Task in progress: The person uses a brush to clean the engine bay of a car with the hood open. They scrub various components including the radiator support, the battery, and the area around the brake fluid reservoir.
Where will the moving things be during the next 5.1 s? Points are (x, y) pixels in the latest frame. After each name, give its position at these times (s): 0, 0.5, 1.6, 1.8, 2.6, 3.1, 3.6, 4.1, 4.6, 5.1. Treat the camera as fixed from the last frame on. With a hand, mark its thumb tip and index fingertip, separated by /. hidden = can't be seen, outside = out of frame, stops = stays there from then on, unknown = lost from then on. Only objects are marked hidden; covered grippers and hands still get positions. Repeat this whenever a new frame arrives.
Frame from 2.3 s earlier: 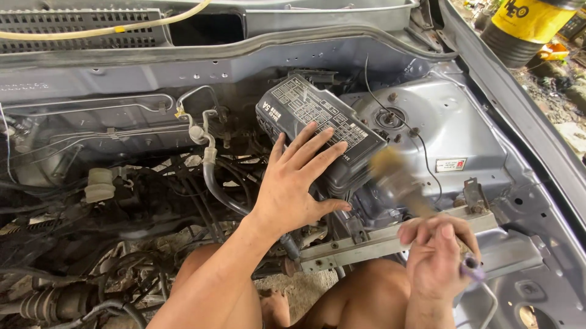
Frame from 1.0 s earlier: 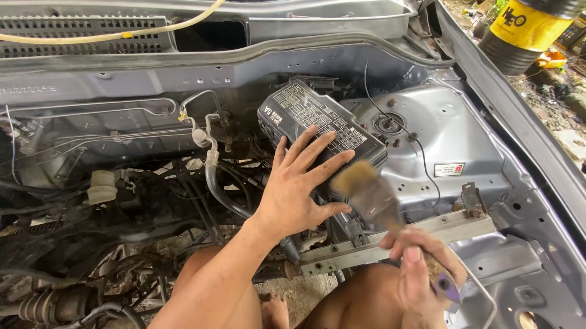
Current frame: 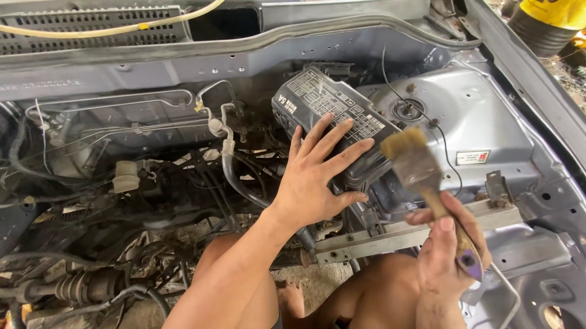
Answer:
paintbrush with purple-tipped wooden handle: (434, 201) (424, 215) (426, 225) (415, 239) (419, 231) (453, 218) (333, 305) (372, 302) (337, 281) (351, 295)
left hand: (368, 200)/(368, 142) (362, 198)/(367, 143) (343, 176)/(363, 132) (336, 189)/(362, 132) (347, 187)/(344, 119) (337, 189)/(300, 112) (312, 297)/(314, 276) (264, 287)/(255, 281) (258, 278)/(264, 290) (286, 299)/(267, 312)
right hand: (440, 227)/(439, 204) (448, 233)/(434, 219) (459, 233)/(445, 235) (449, 236)/(440, 241) (451, 231)/(443, 243) (457, 232)/(449, 238) outside/(317, 307) (401, 314)/(389, 301) (364, 313)/(358, 289) (377, 307)/(370, 290)

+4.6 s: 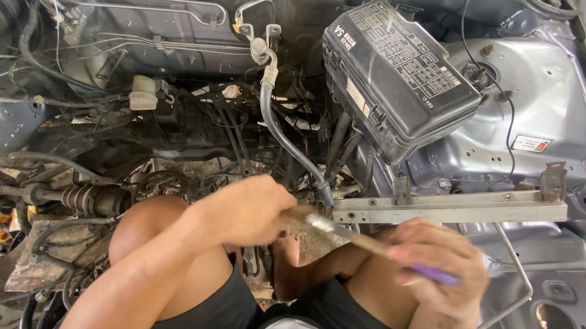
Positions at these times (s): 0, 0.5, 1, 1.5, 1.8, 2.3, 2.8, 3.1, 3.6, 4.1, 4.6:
paintbrush with purple-tipped wooden handle: (366, 243) (379, 259) (375, 252) (350, 242) (343, 253) (335, 233) (321, 238) (318, 251) (323, 248) (257, 202) (282, 151)
left hand: (281, 225)/(284, 237) (305, 250)/(285, 258) (335, 247)/(312, 228) (316, 237)/(320, 198) (311, 255)/(269, 246) (307, 226)/(305, 192) (306, 242)/(313, 189) (309, 251)/(253, 242) (304, 253)/(260, 247) (228, 108)/(205, 107) (226, 113)/(215, 97)
right hand: (394, 279)/(390, 255) (412, 276)/(402, 259) (404, 284)/(394, 264) (363, 282)/(365, 259) (345, 275)/(354, 254) (336, 258)/(329, 250) (326, 271)/(324, 260) (323, 275)/(321, 265) (327, 278)/(325, 266) (251, 205)/(254, 201) (278, 147)/(280, 142)

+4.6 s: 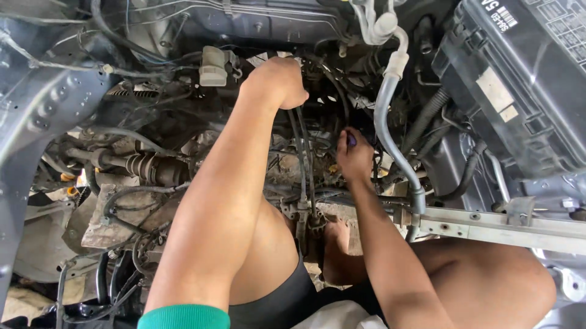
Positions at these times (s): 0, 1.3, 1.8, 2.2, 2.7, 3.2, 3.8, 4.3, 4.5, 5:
paintbrush with purple-tipped wooden handle: (351, 138) (349, 178) (331, 173) (329, 158) (322, 156) (335, 167) (313, 155) (336, 145) (341, 128) (345, 115)
left hand: (303, 98)/(289, 77) (279, 101)/(281, 87) (281, 100)/(281, 95) (279, 99)/(277, 95) (277, 96)/(277, 95) (276, 92)/(274, 83) (272, 92)/(272, 87) (276, 94)/(270, 91) (285, 98)/(277, 94) (311, 102)/(309, 96)
right hand: (347, 134)/(348, 127) (343, 172)/(341, 177) (328, 180)/(331, 167) (323, 168)/(315, 167) (316, 166)/(319, 172) (337, 159)/(332, 162) (323, 155)/(322, 156) (321, 146)/(322, 143) (342, 122)/(343, 121) (348, 114)/(356, 112)

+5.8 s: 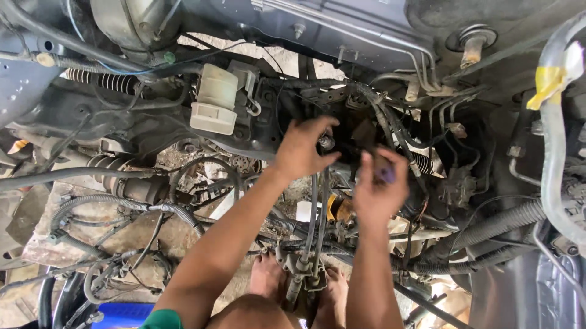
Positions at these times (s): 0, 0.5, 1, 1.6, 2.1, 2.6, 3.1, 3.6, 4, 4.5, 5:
paintbrush with purple-tipped wooden handle: (375, 155) (366, 150) (373, 151) (362, 134) (363, 123) (344, 117) (345, 115) (338, 138) (335, 141) (330, 150) (334, 123)
pair of black shifter cables: (320, 187) (316, 177) (317, 182) (277, 181) (281, 182) (283, 179) (285, 176) (284, 180) (287, 178) stops
left hand: (337, 161)/(339, 125) (326, 181)/(302, 147) (338, 185)/(327, 186) (293, 172)/(290, 178) (292, 166)/(290, 174) (296, 165)/(290, 169) (298, 166)/(292, 170) (302, 166)/(296, 171) (301, 166)/(295, 171) (297, 168)/(292, 171) (302, 170)/(295, 175)
right hand: (364, 156)/(378, 155) (362, 145)/(366, 146) (367, 145)/(372, 144) (350, 125)/(358, 124) (349, 109)/(353, 113) (332, 103)/(337, 106) (330, 105)/(333, 107) (334, 135)/(338, 131) (348, 158)/(347, 157) (322, 144)/(327, 140) (325, 117)/(324, 115)

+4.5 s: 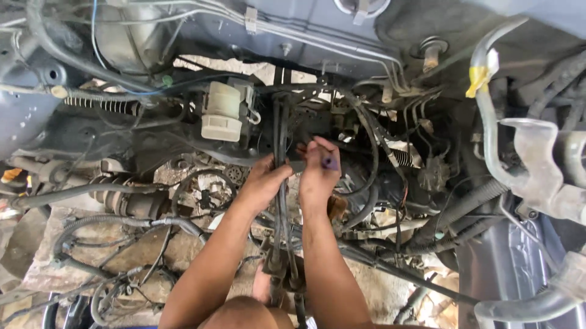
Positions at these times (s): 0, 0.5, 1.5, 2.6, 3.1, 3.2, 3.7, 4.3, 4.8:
paintbrush with purple-tipped wooden handle: (322, 149) (325, 124) (328, 144) (329, 150) (316, 121) (320, 142) (327, 139) (326, 122) (348, 133)
left hand: (295, 167)/(291, 170) (300, 168)/(294, 172) (290, 168)/(289, 173) (292, 170)/(287, 174) (288, 169)/(284, 174) (289, 169)/(286, 176) (285, 171)/(281, 177) (284, 174)/(281, 179) (290, 171)/(287, 177)
right hand: (314, 144)/(319, 141) (316, 120)/(315, 118) (338, 145)/(337, 140) (322, 145)/(323, 138) (309, 119)/(309, 111) (317, 133)/(315, 126) (320, 135)/(321, 127) (313, 121)/(317, 113) (329, 124)/(335, 116)

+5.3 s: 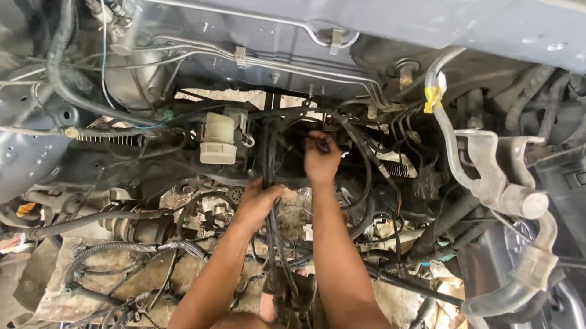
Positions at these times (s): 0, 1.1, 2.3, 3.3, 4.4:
paintbrush with purple-tipped wooden handle: (318, 143) (344, 149) (337, 137) (340, 170) (336, 184)
pair of black shifter cables: (269, 192) (309, 197) (308, 200) (316, 201) (299, 197)
left hand: (280, 190)/(277, 194) (323, 191)/(317, 189) (318, 193)/(303, 185) (330, 202)/(329, 191) (259, 193)/(270, 170)
right hand: (306, 142)/(309, 134) (342, 152)/(343, 146) (328, 145)/(334, 151) (333, 170)/(336, 156) (333, 196)/(333, 192)

